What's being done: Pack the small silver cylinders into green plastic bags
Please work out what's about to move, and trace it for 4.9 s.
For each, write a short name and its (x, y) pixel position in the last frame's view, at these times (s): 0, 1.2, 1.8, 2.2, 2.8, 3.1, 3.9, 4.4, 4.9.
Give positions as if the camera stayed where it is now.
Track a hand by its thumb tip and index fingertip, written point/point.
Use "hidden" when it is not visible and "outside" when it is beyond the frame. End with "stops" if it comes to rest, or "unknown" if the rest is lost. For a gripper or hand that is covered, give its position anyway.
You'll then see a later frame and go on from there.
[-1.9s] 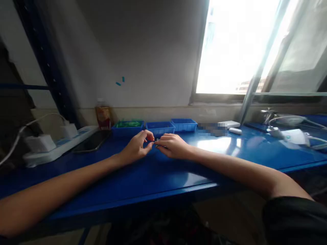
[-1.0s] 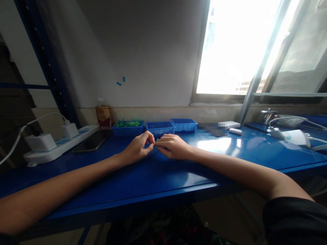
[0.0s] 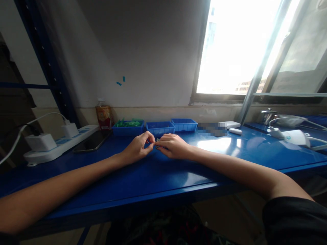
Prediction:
right hand: (157, 149)/(156, 148) (157, 148)/(157, 147) (158, 146)/(156, 143) (158, 144)/(156, 141) (165, 145)/(167, 147) (159, 146)/(158, 141) (157, 147)/(160, 146) (159, 145)/(158, 142) (161, 143)/(159, 141)

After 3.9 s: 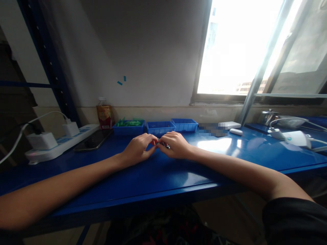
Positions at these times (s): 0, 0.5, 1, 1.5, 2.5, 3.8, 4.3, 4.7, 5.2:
small silver screw: (157, 144) (156, 141) (156, 141) (157, 141) (157, 141) (189, 120) hidden hidden hidden
right hand: (158, 146)/(161, 146) (160, 145)/(158, 142) (161, 143)/(160, 141) (165, 142)/(159, 142) (158, 143)/(159, 142) (189, 120)/(191, 117) (162, 146)/(162, 142) (163, 147)/(162, 144) (163, 148)/(161, 148)

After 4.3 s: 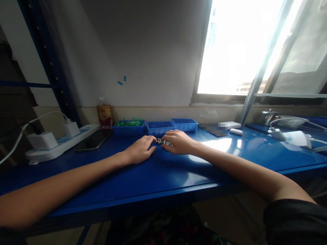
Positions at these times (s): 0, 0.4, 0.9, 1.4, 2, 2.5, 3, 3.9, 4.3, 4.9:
left hand: (156, 148)/(158, 143) (156, 147)/(161, 142) (158, 150)/(158, 148) (159, 150)/(159, 150) (158, 148)/(158, 149) (150, 148)/(143, 152) (149, 149)/(153, 154) (158, 149)/(157, 144) (158, 145)/(157, 144) (157, 148)/(158, 142)

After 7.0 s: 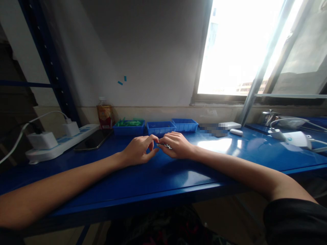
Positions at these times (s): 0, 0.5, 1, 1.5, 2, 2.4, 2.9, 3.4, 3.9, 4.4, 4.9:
small silver screw: (158, 144) (158, 145) (158, 145) (158, 145) (158, 146) (158, 145) (158, 143) (171, 124) hidden hidden hidden
right hand: (160, 147)/(160, 145) (161, 150)/(159, 145) (161, 149)/(160, 147) (161, 148)/(160, 147) (161, 148)/(159, 147) (161, 148)/(160, 146) (160, 147)/(160, 144) (172, 127)/(171, 125) (179, 127)/(179, 126) (164, 145)/(159, 144) (163, 142)/(163, 142)

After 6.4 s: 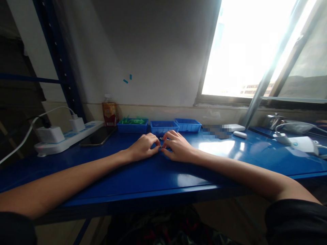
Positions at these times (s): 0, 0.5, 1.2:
left hand: (160, 147)/(159, 148) (162, 147)/(164, 143) (162, 144)/(162, 143)
right hand: (162, 150)/(164, 149) (164, 146)/(164, 146) (168, 142)/(163, 140)

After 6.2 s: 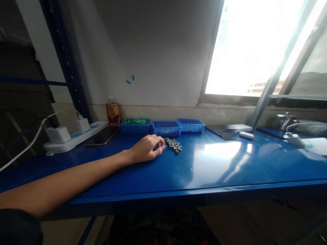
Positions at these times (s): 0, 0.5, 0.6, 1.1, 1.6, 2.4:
left hand: (167, 149)/(167, 148) (168, 149)/(167, 148) (168, 149)/(167, 148) (167, 142)/(165, 144) (167, 143)/(166, 147) (167, 147)/(167, 144)

